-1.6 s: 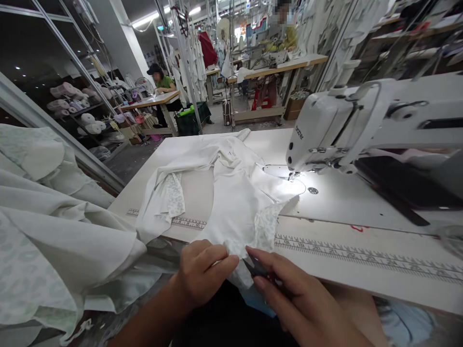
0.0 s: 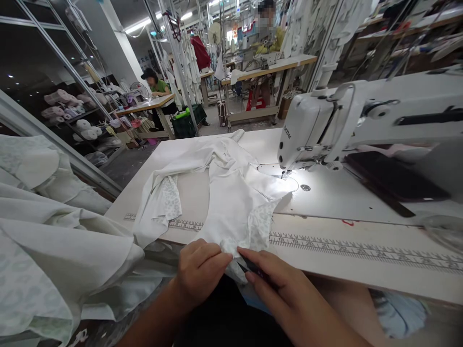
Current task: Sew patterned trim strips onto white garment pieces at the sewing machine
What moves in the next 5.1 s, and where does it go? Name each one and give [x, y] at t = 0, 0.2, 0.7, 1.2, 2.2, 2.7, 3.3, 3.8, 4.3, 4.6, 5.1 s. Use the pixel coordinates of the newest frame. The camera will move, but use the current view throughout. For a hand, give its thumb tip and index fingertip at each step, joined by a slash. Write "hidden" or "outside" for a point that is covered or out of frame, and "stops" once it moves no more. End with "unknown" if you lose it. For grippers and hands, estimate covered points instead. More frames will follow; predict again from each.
white garment with patterned lining: [226, 198] [227, 197] [227, 197] [227, 197] [227, 197] [227, 197] [227, 198] [227, 198] [235, 199] [237, 202] [246, 197]
red and black thread snips: [252, 267] [253, 267] [252, 266] [255, 266] [253, 267] [253, 266] [256, 266] [257, 266] [299, 268] [310, 270] [338, 247]
left hand: [224, 252]/[231, 257] [224, 252]/[231, 257] [225, 252]/[232, 257] [227, 254]/[235, 260] [227, 255]/[233, 260] [227, 257]/[233, 262] [226, 259]/[226, 268] [225, 254]/[225, 263] [259, 286]/[268, 248] [262, 263]/[273, 235] [292, 246]/[291, 249]
right hand: [247, 271]/[233, 248] [247, 270]/[233, 247] [247, 270]/[233, 248] [250, 268]/[235, 245] [248, 271]/[235, 249] [250, 271]/[234, 249] [253, 268]/[238, 246] [251, 271]/[243, 250] [268, 263]/[266, 253] [284, 260]/[279, 262] [310, 242]/[305, 244]

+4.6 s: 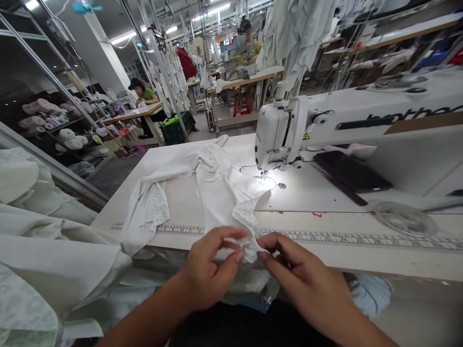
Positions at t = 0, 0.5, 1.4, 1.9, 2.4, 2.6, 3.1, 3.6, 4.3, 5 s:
white garment with patterned lining: [217, 201] [226, 197] stops
red and black thread snips: [279, 256] [308, 233] [290, 241] [289, 240] [290, 239] [290, 239] [291, 240] [291, 239] [288, 238] [287, 240]
left hand: [240, 255]/[247, 228] [265, 237]/[265, 241] [268, 236]/[268, 241] [267, 237]/[268, 240] [266, 236]/[267, 240] [266, 237]/[267, 239] [267, 239]/[268, 242] [261, 238]/[267, 239] [260, 236]/[261, 238] [262, 240]/[264, 239]
right hand: [258, 250]/[255, 253] [279, 233]/[275, 234] [281, 249]/[274, 235] [279, 247]/[271, 236] [278, 248]/[270, 239] [279, 247]/[271, 239] [279, 248]/[272, 236] [279, 248]/[270, 237] [278, 246]/[275, 238] [277, 248]/[270, 243]

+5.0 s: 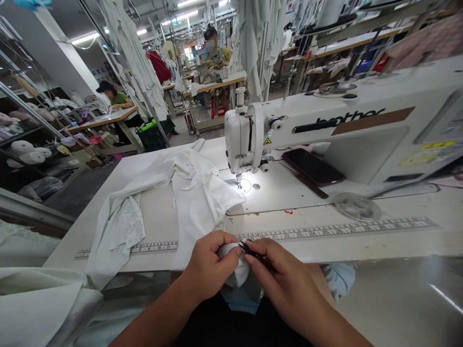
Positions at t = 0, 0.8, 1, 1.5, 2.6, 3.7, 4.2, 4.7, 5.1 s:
white garment with patterned lining: [198, 203] [199, 203] [198, 203] [198, 203] [196, 205] [192, 220] [192, 210] [194, 206] [193, 205]
red and black thread snips: [253, 254] [254, 252] [253, 252] [251, 251] hidden [307, 200] stops
left hand: [237, 249]/[240, 247] [238, 242]/[241, 245] [238, 243]/[240, 245] [237, 243]/[241, 245] [245, 243]/[251, 248] [192, 189]/[194, 196] [204, 205]/[201, 215] [212, 226]/[210, 236] [216, 231]/[217, 242]
right hand: [250, 257]/[244, 251] [252, 258]/[247, 252] [252, 256]/[247, 250] [249, 255]/[245, 250] [271, 261]/[261, 264] [249, 244]/[260, 253] [280, 210]/[272, 196] [246, 235]/[239, 219] [224, 233]/[228, 243]

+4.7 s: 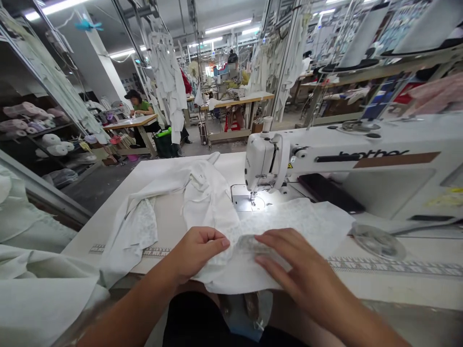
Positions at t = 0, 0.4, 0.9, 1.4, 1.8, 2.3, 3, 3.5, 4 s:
left hand: [231, 240]/[227, 250] [234, 246]/[233, 257] [228, 248]/[225, 259] [227, 240]/[225, 252] [230, 248]/[230, 260] [216, 238]/[215, 251] [214, 254]/[217, 264] [221, 276]/[222, 287] [219, 270]/[222, 281]
right hand: [263, 254]/[257, 237] [242, 249]/[245, 260] [266, 256]/[264, 267] [241, 258]/[243, 255] [242, 260]/[240, 274] [259, 261]/[256, 242] [279, 278]/[259, 268] [240, 271]/[232, 257] [238, 267]/[233, 252]

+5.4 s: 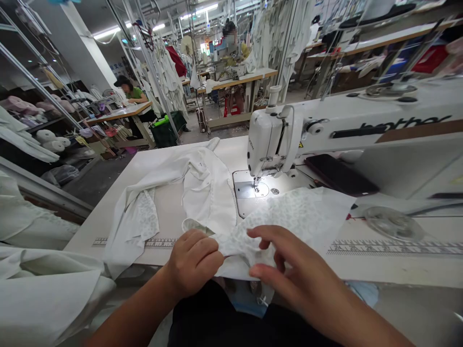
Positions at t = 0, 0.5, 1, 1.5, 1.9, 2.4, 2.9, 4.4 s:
left hand: [219, 252]/[220, 260] [221, 252]/[226, 249] [217, 246]/[224, 248] [217, 239]/[224, 243] [211, 233]/[216, 219] [231, 251]/[230, 226] [232, 255]/[223, 230] [230, 248]/[216, 231]
right hand: [254, 256]/[249, 242] [250, 252]/[245, 244] [261, 257]/[259, 271] [252, 241]/[238, 219] [251, 243]/[237, 228] [253, 249]/[236, 224] [246, 254]/[233, 239] [260, 245]/[252, 241]

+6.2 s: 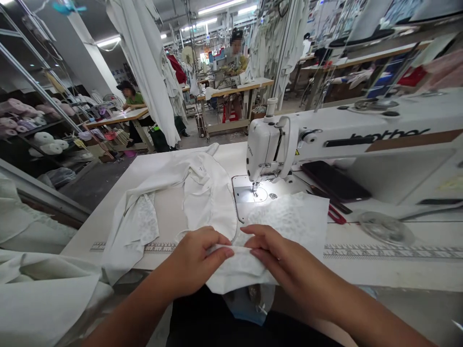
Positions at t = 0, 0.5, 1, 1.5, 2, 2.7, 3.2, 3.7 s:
left hand: [233, 250]/[236, 248] [238, 254]/[244, 262] [226, 247]/[228, 258] [229, 246]/[231, 257] [235, 261]/[236, 272] [232, 244]/[228, 257] [230, 245]/[229, 257] [213, 234]/[210, 247]
right hand: [253, 248]/[238, 232] [257, 250]/[252, 263] [288, 252]/[285, 266] [246, 254]/[237, 252] [262, 267]/[257, 285] [245, 244]/[231, 243] [258, 254]/[251, 264] [287, 244]/[286, 256]

